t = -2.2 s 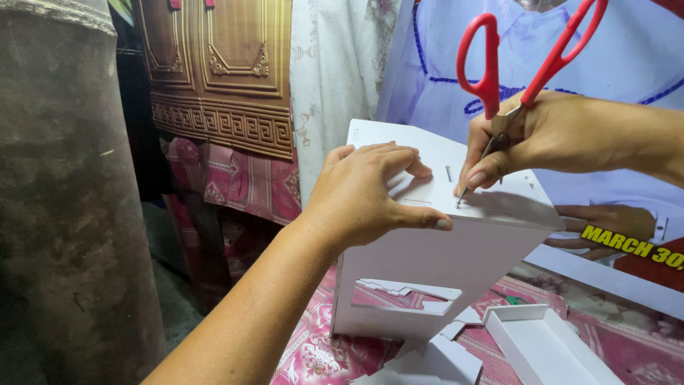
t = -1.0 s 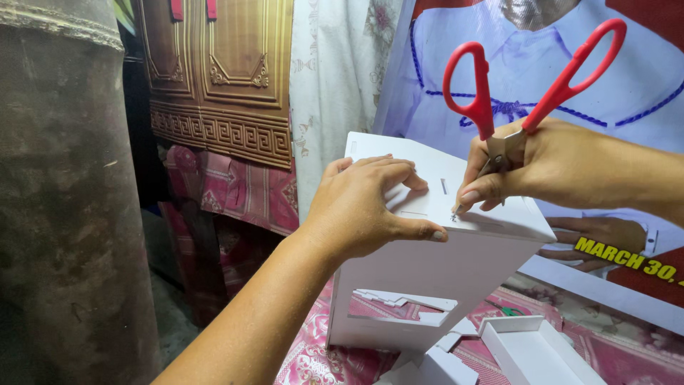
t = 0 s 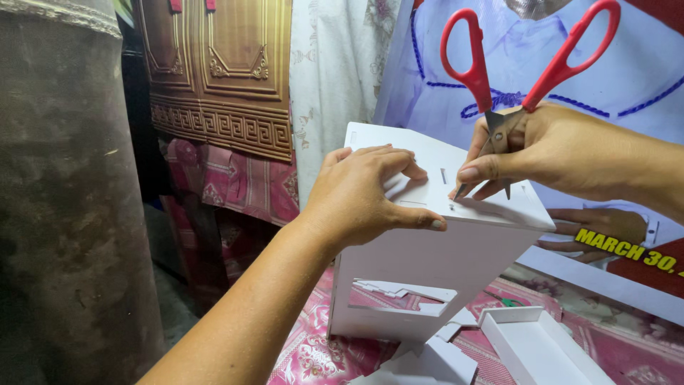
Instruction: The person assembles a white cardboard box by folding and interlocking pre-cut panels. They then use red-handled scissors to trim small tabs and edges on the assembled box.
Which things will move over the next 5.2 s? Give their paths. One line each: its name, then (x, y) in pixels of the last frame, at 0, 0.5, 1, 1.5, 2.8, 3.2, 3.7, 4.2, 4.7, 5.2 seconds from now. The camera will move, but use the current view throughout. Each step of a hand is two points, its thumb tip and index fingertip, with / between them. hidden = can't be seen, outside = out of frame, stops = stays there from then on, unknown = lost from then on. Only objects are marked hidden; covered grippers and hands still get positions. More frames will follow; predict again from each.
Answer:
red-handled scissors: (504, 120) (499, 119) (516, 131) (515, 124) (516, 135) (515, 120) (512, 135) (521, 128) (518, 128) (509, 125)
right hand: (464, 170)/(467, 175) (466, 174)/(466, 184) (461, 175)/(475, 188) (469, 183)/(476, 187) (462, 182)/(480, 187) (458, 172)/(468, 178) (463, 192)/(473, 191) (463, 172)/(471, 186) (475, 179)/(485, 189) (460, 182)/(483, 186)

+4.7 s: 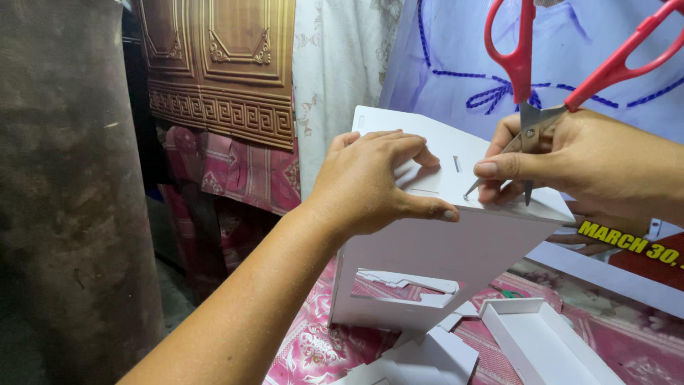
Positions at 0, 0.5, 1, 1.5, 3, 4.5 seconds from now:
red-handled scissors: (537, 115) (529, 112) (546, 116) (549, 99) (546, 89) (523, 82)
white slotted organizer box: (427, 233) (429, 230) (432, 235) (442, 244) (443, 232) (433, 226)
left hand: (455, 225)/(424, 173) (456, 222)/(427, 169) (467, 207)/(457, 150) (505, 207)/(479, 182) (510, 185)/(467, 151) (457, 212)/(451, 161)
right hand: (489, 168)/(498, 179) (474, 171)/(497, 175) (480, 161)/(494, 183) (497, 143)/(497, 172) (523, 94)/(528, 100) (486, 127)/(490, 135)

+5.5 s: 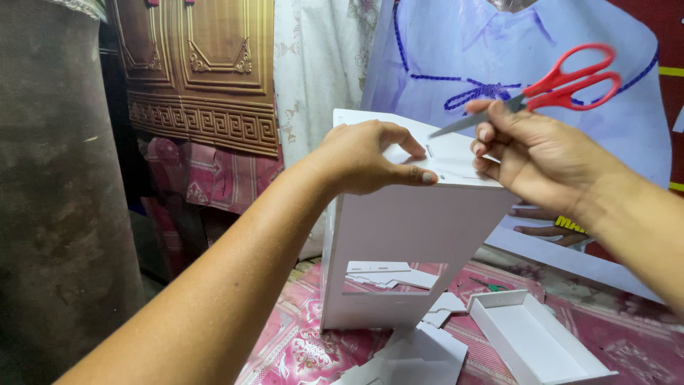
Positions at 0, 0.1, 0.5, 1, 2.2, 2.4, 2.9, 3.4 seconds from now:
red-handled scissors: (526, 99) (522, 96) (495, 89) (487, 78) (502, 127) (498, 135) (499, 151) (466, 126)
white slotted organizer box: (406, 219) (405, 218) (406, 220) (406, 219) (411, 241) stops
left hand: (432, 185)/(416, 158) (428, 181)/(417, 151) (443, 151)/(431, 158) (453, 148)/(439, 160) (439, 233)/(432, 191) (440, 236)/(435, 193) (456, 212)/(438, 194) (448, 201)/(433, 195)
right hand: (494, 99)/(470, 108) (494, 91)/(470, 106) (480, 103)/(462, 116) (469, 120)/(451, 115) (483, 177)/(463, 177) (485, 182)/(468, 175) (474, 188)/(484, 204) (485, 156)/(458, 157)

